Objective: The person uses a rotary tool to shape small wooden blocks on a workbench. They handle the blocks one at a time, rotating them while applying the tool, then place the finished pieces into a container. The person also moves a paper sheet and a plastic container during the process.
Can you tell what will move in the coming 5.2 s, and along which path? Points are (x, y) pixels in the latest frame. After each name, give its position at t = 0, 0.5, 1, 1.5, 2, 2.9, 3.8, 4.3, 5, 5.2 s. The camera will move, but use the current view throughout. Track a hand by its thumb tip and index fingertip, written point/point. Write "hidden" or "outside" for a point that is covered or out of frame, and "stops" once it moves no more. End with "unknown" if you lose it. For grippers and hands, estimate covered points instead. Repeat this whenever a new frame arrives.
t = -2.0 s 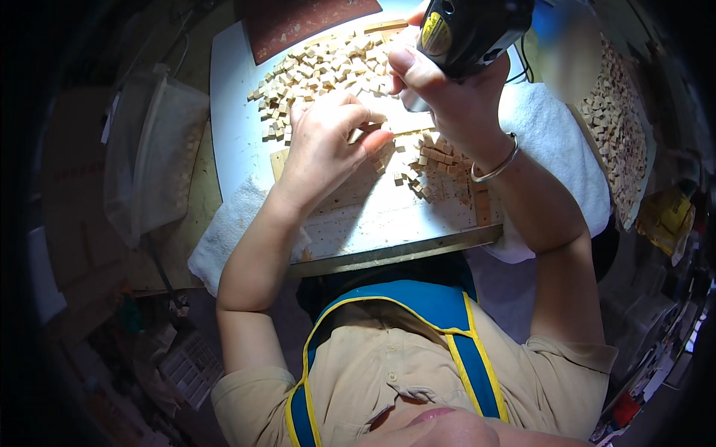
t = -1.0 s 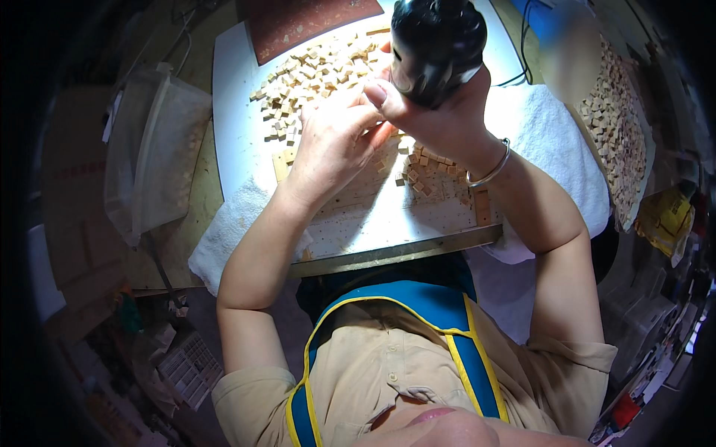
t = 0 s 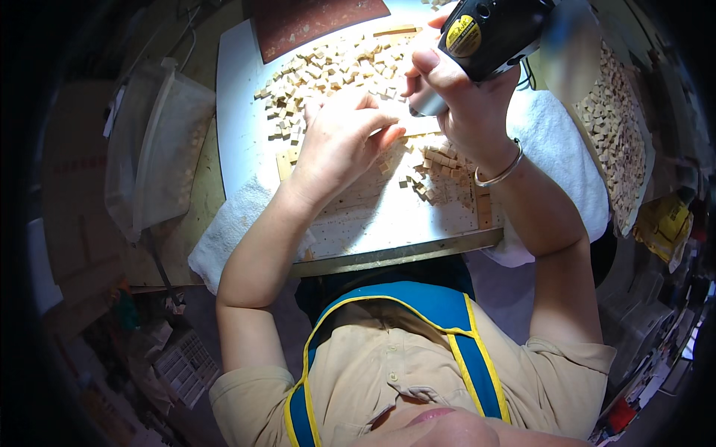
black and silver rotary tool: (474, 47) (467, 52) (458, 56) (454, 56) (452, 58) (493, 29) (475, 49) (457, 53) (450, 52) (448, 52)
left hand: (398, 136)/(396, 128) (398, 144)/(397, 126) (401, 144)/(396, 133) (400, 143)/(395, 132) (402, 140)/(393, 133) (389, 154)/(392, 130) (404, 140)/(396, 125) stops
right hand: (417, 58)/(431, 24) (407, 64)/(420, 31) (401, 75)/(411, 37) (399, 74)/(408, 39) (389, 85)/(401, 44) (449, 39)/(468, 12) (415, 57)/(428, 29) (397, 73)/(408, 36) (394, 76)/(402, 38) (393, 75)/(402, 39)

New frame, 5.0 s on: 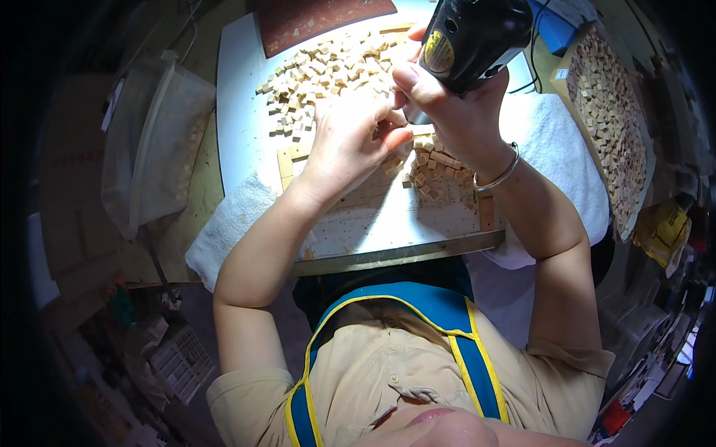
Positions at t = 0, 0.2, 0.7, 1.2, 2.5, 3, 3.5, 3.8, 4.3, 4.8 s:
black and silver rotary tool: (459, 51) (457, 51) (450, 53) (445, 48) (481, 16) (483, 19) (478, 22) (474, 25) (484, 24) (482, 26)
small wooden block: (407, 125) (407, 125) hidden hidden (325, 75) (340, 70) (393, 122) hidden hidden hidden
left hand: (406, 140)/(393, 131) (407, 140)/(392, 130) (406, 139)/(391, 126) (404, 139)/(390, 127) (306, 74)/(338, 79) (320, 85)/(344, 80) (395, 130)/(388, 120) (395, 142)/(385, 134) (399, 140)/(390, 135) (420, 174)/(415, 145)
right hand: (401, 74)/(410, 36) (400, 73)/(410, 37) (384, 86)/(398, 45) (367, 100)/(399, 47) (483, 0)/outside (489, 2)/outside (480, 8)/outside (479, 6)/outside outside outside

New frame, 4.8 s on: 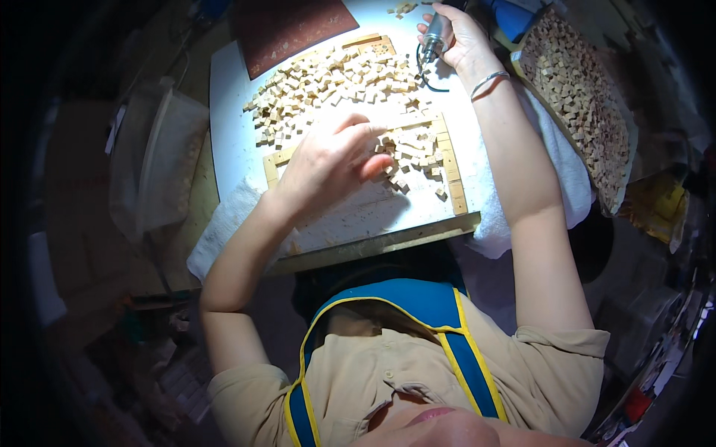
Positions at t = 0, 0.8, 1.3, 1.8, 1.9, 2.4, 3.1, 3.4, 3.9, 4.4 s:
clear plastic container of wooden blocks: (158, 159) (158, 159) (158, 159) (164, 150) (149, 176) (204, 320) (399, 341) (413, 306) (388, 277) (384, 270)
small bunch of wooden blocks: (413, 156) (413, 156) (413, 156) (413, 156) (413, 156) (413, 156) (413, 156) (413, 156) (407, 134) (390, 275)
left hand: (387, 167)/(379, 141) (185, 233)/(173, 222) (117, 212)/(122, 202) (126, 187)/(130, 178) (117, 209)/(120, 198) (151, 299)/(149, 269) (292, 320)/(300, 281) (339, 306)/(350, 285) (317, 263)/(321, 256) (321, 266)/(319, 244)
right hand: outside (418, 18)/(443, 1) (494, 97)/(502, 75) (496, 153)/(502, 144) (491, 151)/(496, 142) (499, 146)/(499, 137) (533, 207)/(524, 189) (483, 279)/(480, 270) (434, 142)/(427, 119) (412, 239)/(399, 220)

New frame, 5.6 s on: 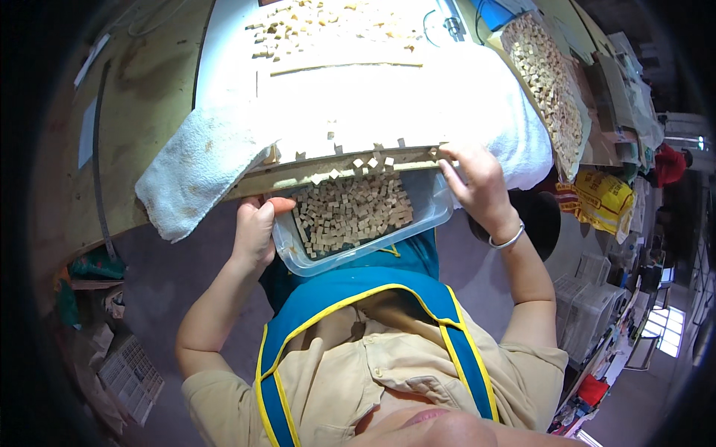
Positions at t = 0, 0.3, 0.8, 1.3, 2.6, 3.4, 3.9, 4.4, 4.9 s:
clear plastic container of wooden blocks: (358, 217) (355, 217) (356, 217) (347, 217) (346, 215) (303, 230) (143, 312) (108, 123) (120, 97)
left hand: (287, 208)/(286, 181) (286, 205)/(284, 180) (287, 205)/(286, 180) (285, 202)/(293, 186) (284, 201)/(290, 188) (226, 230)/(235, 215) (89, 342)/(87, 318) (63, 172)/(68, 157) (76, 215)/(78, 207)
right hand: (445, 163)/(443, 148) (424, 179)/(418, 167) (413, 163)/(399, 148) (361, 197)/(335, 170) (353, 210)/(337, 195) (418, 225)/(398, 202) (332, 421)/(261, 387) (455, 165)/(448, 129) (469, 102)/(484, 74)

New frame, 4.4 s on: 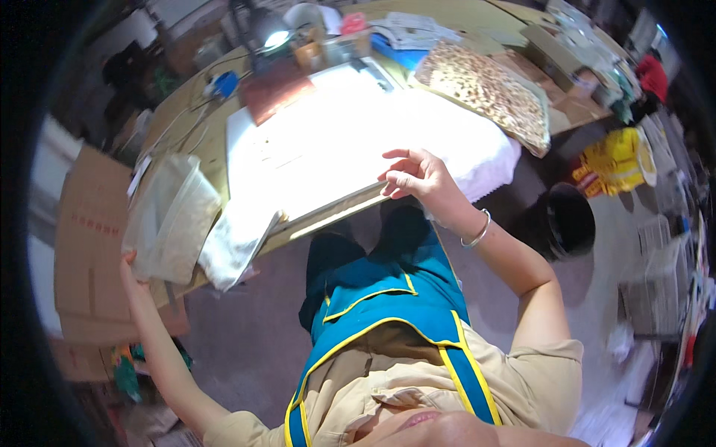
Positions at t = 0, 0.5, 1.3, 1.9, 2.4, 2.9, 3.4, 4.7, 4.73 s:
clear plastic container of wooden blocks: (171, 219) (185, 191) stops
creased brown paper sheet: hidden hidden hidden hidden hidden hidden (506, 33) (373, 231) (367, 222)
left hand: (133, 250)/(137, 242) (147, 278)/(149, 276) (256, 227)/(242, 212) (235, 235)/(224, 227) (224, 305)/(209, 289) (246, 260)/(228, 247) (257, 239)/(237, 222) (355, 242)/(351, 221) (342, 229)/(338, 213)
right hand: (391, 175)/(384, 158) (414, 137)/(415, 111) (425, 133)/(422, 121) (500, 52)/(501, 44) (506, 52)/(508, 46) (513, 51)/(515, 48) (508, 40)/(512, 40) (396, 223)/(377, 182) (399, 220)/(382, 174)

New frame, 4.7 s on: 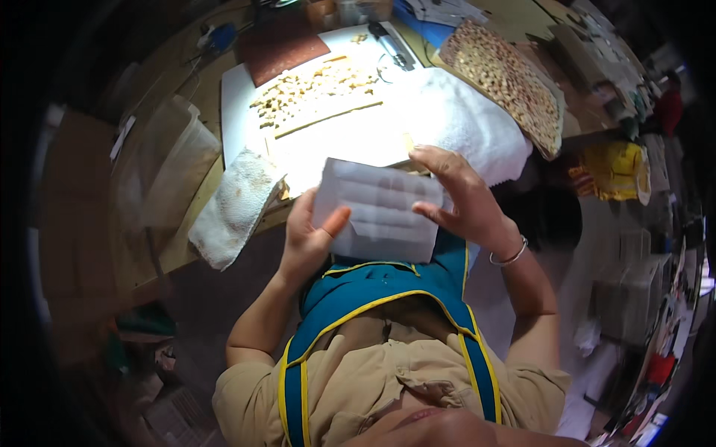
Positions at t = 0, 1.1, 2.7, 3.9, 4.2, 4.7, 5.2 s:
creased brown paper sheet: (377, 212) (434, 91) (414, 118) (370, 147) (381, 133) (384, 115) (405, 98)
small stained white towel: (235, 208) (235, 208) (206, 214) stops
left hand: (348, 216)/(343, 196) (260, 173)/(245, 156) (243, 188)/(231, 172) (303, 126)/(300, 112) (331, 112)/(337, 104) (322, 97)/(328, 90) (350, 126)/(345, 122)
right hand: (411, 214)/(402, 166) (432, 124)/(431, 122) (409, 149)/(413, 139) (383, 186)/(372, 168) (423, 161)/(425, 168) (457, 149)/(430, 149) (470, 129)/(458, 120)

